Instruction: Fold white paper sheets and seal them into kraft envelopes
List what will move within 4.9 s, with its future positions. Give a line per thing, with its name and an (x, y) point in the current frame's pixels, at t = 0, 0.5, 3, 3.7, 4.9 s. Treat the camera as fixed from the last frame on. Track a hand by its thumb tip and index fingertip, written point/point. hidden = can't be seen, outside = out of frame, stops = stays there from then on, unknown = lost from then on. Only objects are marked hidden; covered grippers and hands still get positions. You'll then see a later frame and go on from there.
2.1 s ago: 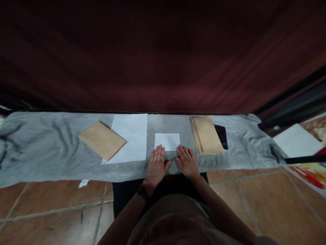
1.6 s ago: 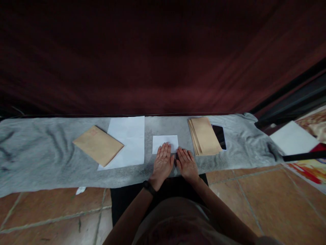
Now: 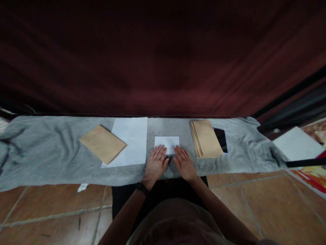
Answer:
folded white paper: (167, 145) (167, 145) (171, 144) (175, 147) (173, 147)
right hand: (175, 159)/(173, 149) (171, 155)/(170, 146) (178, 154)/(174, 147) (181, 151)/(180, 150) (183, 153)/(186, 153)

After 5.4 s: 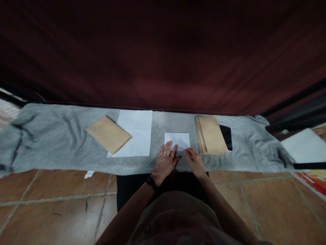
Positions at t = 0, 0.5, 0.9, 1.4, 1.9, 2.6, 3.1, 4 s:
left hand: (178, 158)/(177, 146) (175, 156)/(175, 146) (176, 150)/(177, 140) (176, 146)/(175, 136) (176, 146)/(175, 136) (175, 146)/(175, 136) (174, 145)/(170, 134) (173, 145)/(169, 135)
right hand: (185, 152)/(182, 153) (180, 153)/(179, 145) (181, 153)/(178, 145) (180, 152)/(179, 145) (180, 151)/(179, 143) (180, 144)/(179, 136) (181, 143)/(186, 134) (176, 151)/(175, 143)

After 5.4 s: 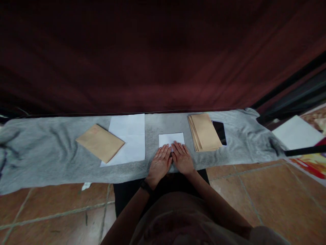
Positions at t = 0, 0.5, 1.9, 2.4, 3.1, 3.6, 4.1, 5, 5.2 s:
left hand: (170, 158)/(171, 149) (170, 160)/(168, 149) (168, 160)/(165, 148) (136, 155)/(130, 145) (110, 158)/(111, 158) (110, 156)/(110, 157) (112, 155)/(110, 158) (112, 155)/(113, 153) (109, 155)/(109, 154)

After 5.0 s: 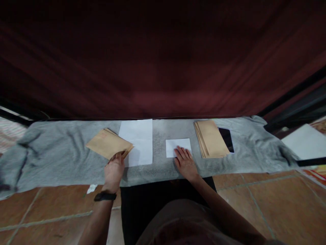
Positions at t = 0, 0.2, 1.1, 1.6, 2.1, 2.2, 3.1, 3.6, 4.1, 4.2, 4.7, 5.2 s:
kraft envelope: (108, 146) (107, 146) (140, 150) (150, 153) (159, 159) stops
left hand: (122, 158)/(122, 156) (119, 158)/(118, 157) (156, 164)/(159, 159) (169, 170)/(171, 163) (171, 173)/(172, 152) (172, 173)/(173, 151) (170, 173)/(170, 147) (171, 175)/(170, 148) (172, 174)/(172, 149) stops
right hand: (176, 159)/(174, 150) (176, 159)/(174, 150) (176, 159)/(173, 150) (170, 158)/(164, 154) (182, 159)/(178, 155) (183, 159)/(179, 155) (183, 158)/(180, 157) (183, 158)/(180, 155) (184, 159)/(183, 150) (184, 159)/(183, 151) (182, 158)/(178, 156) (178, 158)/(177, 156)

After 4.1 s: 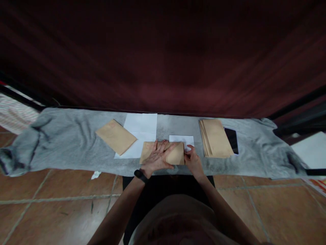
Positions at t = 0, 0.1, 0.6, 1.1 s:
right hand: (186, 156)/(186, 147) (186, 156)/(185, 148) (185, 154)/(180, 152) (180, 154)/(179, 152)

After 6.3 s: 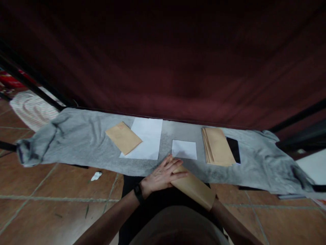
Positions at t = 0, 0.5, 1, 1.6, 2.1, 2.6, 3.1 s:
kraft envelope: (190, 184) (187, 185) (186, 182) (178, 175) (163, 159) (158, 151) (158, 150)
left hand: (175, 182)/(189, 173) (169, 180)/(182, 167) (176, 183)/(189, 173) (176, 185)/(189, 172) (164, 167)/(173, 150) (159, 160)/(168, 141) (160, 160)/(167, 140)

